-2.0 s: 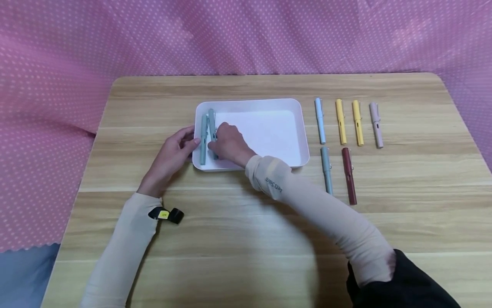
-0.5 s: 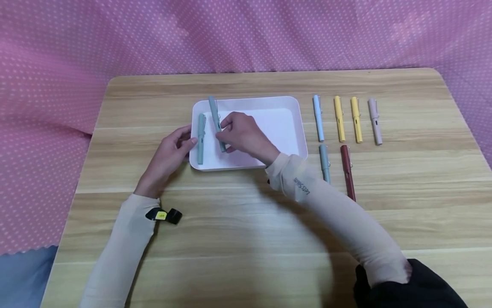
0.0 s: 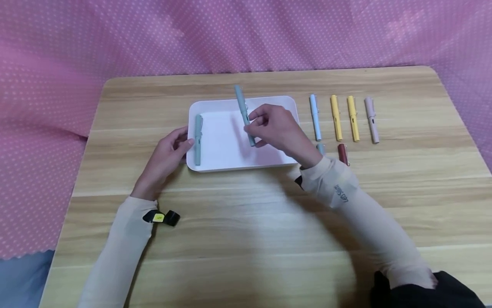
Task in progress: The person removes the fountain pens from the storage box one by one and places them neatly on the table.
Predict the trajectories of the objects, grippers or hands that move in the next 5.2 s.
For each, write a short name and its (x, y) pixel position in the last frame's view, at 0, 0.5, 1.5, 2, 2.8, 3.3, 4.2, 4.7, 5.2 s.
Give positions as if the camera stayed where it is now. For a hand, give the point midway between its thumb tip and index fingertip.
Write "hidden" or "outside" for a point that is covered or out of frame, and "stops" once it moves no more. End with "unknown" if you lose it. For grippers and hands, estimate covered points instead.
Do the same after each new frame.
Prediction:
gray-green fountain pen: (245, 115) (281, 115) (360, 136) (365, 162) (365, 173) stops
right hand: (243, 127) (279, 126) (355, 146) (362, 170) (361, 182) (361, 180) (371, 174) (391, 154) (361, 129)

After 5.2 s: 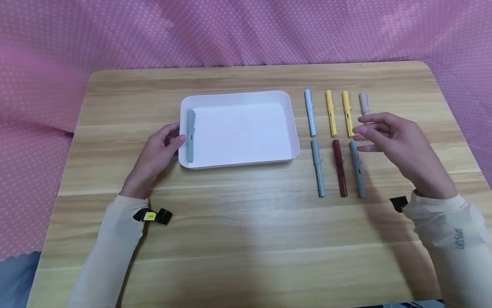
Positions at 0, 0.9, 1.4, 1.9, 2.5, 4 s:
right hand: (356, 125) (280, 106) (246, 112) (216, 118) (195, 133) (183, 141)

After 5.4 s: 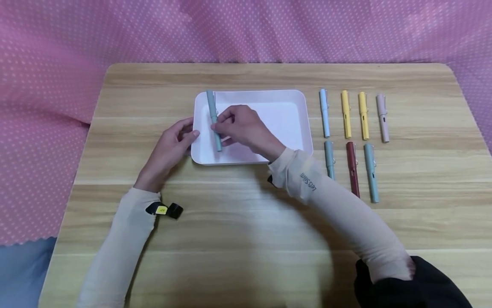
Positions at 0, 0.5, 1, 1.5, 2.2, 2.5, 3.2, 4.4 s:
gray-green fountain pen: (214, 121) (228, 113) (264, 112) (322, 112) (390, 126) (396, 139) (394, 163) (390, 174)
right hand: (211, 127) (225, 122) (262, 121) (318, 120) (383, 135) (390, 145) (390, 167) (386, 177)

